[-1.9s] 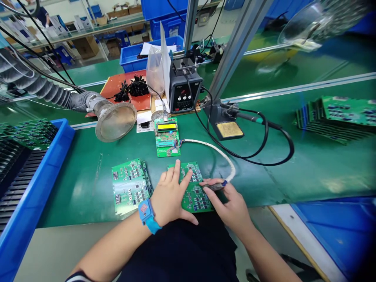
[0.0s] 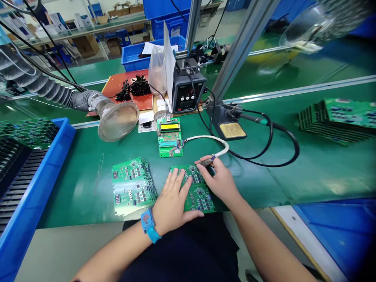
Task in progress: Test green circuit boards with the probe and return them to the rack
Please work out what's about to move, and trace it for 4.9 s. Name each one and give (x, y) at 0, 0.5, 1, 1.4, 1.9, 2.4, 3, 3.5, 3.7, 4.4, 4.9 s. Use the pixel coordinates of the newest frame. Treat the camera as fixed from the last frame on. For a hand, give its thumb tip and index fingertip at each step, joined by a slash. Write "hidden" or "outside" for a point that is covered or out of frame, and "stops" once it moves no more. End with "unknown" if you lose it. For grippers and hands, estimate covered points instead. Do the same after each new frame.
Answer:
test probe with white cable: (207, 161) (209, 163) (209, 163) (209, 162) (209, 163) (210, 163) (221, 187) (220, 188) (218, 188) (221, 190) (220, 189)
left hand: (203, 217)/(192, 179) (205, 220)/(192, 179) (203, 219)/(195, 187) (204, 216)/(199, 208) (203, 218)/(194, 180) (204, 216)/(193, 180) unknown
right hand: (198, 165)/(199, 162) (199, 165)/(200, 163) (200, 165)/(201, 163) (200, 165)/(201, 163) (200, 165)/(201, 163) (200, 165)/(200, 163) (210, 188)/(209, 184) (210, 189)/(209, 186) stops

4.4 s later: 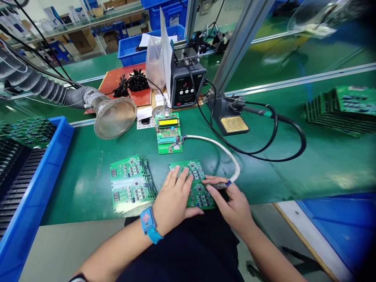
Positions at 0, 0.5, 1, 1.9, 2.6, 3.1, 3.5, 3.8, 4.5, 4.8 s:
test probe with white cable: (220, 186) (220, 185) (220, 185) (221, 185) (210, 160) stops
green circuit board: (191, 186) (191, 186) (191, 186) (191, 186) (133, 182) (128, 185) stops
left hand: (203, 215)/(193, 176) (204, 217)/(186, 166) (205, 221)/(190, 167) (202, 218)/(188, 167) (139, 209)/(127, 162) (195, 212)/(200, 198) (196, 212)/(199, 202) (196, 213)/(198, 204) (193, 211)/(190, 205) (194, 211)/(189, 204)
right hand: (209, 186)/(208, 184) (209, 185)/(208, 184) (209, 186)/(209, 184) (209, 186)/(209, 184) (201, 161)/(201, 157) (197, 161)/(198, 157) stops

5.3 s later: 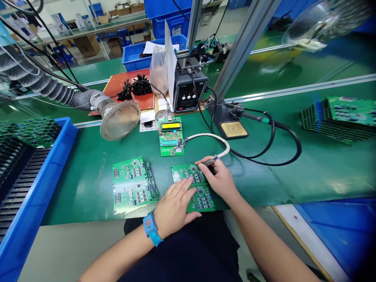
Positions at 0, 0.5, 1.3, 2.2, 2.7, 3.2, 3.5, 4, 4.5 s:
test probe with white cable: (210, 162) (216, 166) (220, 188) (220, 187) (220, 188) (220, 188) (220, 188) (224, 177) (210, 165)
green circuit board: (193, 189) (193, 189) (193, 189) (193, 189) (193, 189) (193, 189) (193, 189) (188, 194) (135, 181)
left hand: (201, 216)/(197, 190) (199, 214)/(196, 191) (198, 213)/(197, 193) (207, 223)/(190, 172) (208, 223)/(190, 168) (207, 223)/(191, 168) (206, 224)/(190, 169) (197, 229)/(184, 170) (139, 207)/(129, 162)
right hand: (200, 163)/(201, 163) (205, 169)/(206, 166) (209, 188)/(208, 187) (210, 189)/(208, 187) (210, 189)/(208, 187) (210, 189)/(209, 187) (210, 189)/(208, 187) (214, 176)/(215, 174) (202, 166)/(201, 164)

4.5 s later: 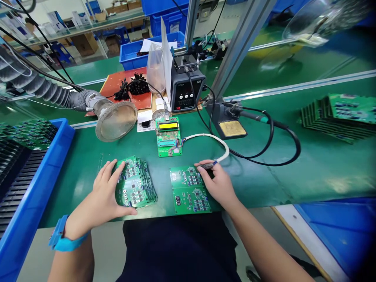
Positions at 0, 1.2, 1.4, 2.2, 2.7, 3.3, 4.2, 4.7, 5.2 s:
test probe with white cable: (208, 165) (206, 165) (204, 163) (205, 165) (205, 165) (205, 165) (216, 188) stops
left hand: (136, 209)/(125, 163) (196, 213)/(198, 208) (193, 211)/(200, 206) (196, 213)/(198, 204) (187, 189)/(192, 181) (201, 205)/(191, 182) (201, 219)/(190, 182) (202, 219)/(190, 182) (205, 220)/(187, 175)
right hand: (200, 167)/(199, 165) (198, 166)/(197, 166) (196, 165)/(196, 167) (198, 166)/(196, 167) (197, 166)/(196, 167) (197, 167)/(196, 167) (207, 189)/(205, 188) stops

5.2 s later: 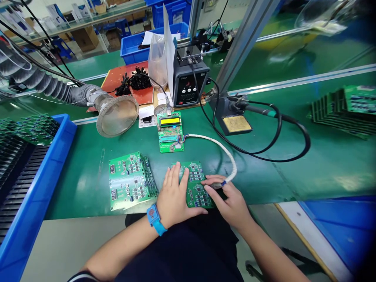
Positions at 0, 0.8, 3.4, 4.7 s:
green circuit board: (192, 186) (191, 186) (51, 186) hidden
stack of green circuit boards: (132, 183) (132, 183) (51, 187) (30, 159)
left hand: (206, 216)/(189, 171) (207, 220)/(192, 168) (39, 191)/(57, 168) (4, 155)/(7, 155)

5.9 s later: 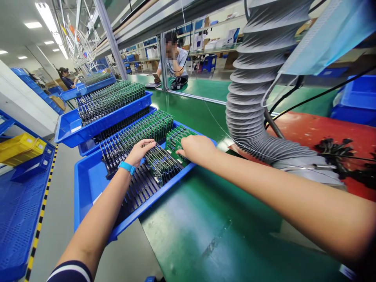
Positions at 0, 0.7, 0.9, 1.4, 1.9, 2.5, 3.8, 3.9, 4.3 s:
left hand: (154, 141)/(155, 141) (153, 141)/(153, 141) (153, 140)/(153, 140) (153, 140)/(153, 142) (151, 142)/(151, 143) (150, 141)/(150, 142) (149, 144)/(150, 147) (150, 145)/(151, 148) (147, 146)/(148, 147)
right hand: (177, 151)/(183, 149) (183, 147)/(180, 149) (182, 149)/(179, 151) (170, 150)/(173, 152) (182, 154)/(180, 156) (175, 157)/(175, 159) (170, 157)/(171, 157) (169, 157)/(169, 156) (162, 159)/(164, 159)

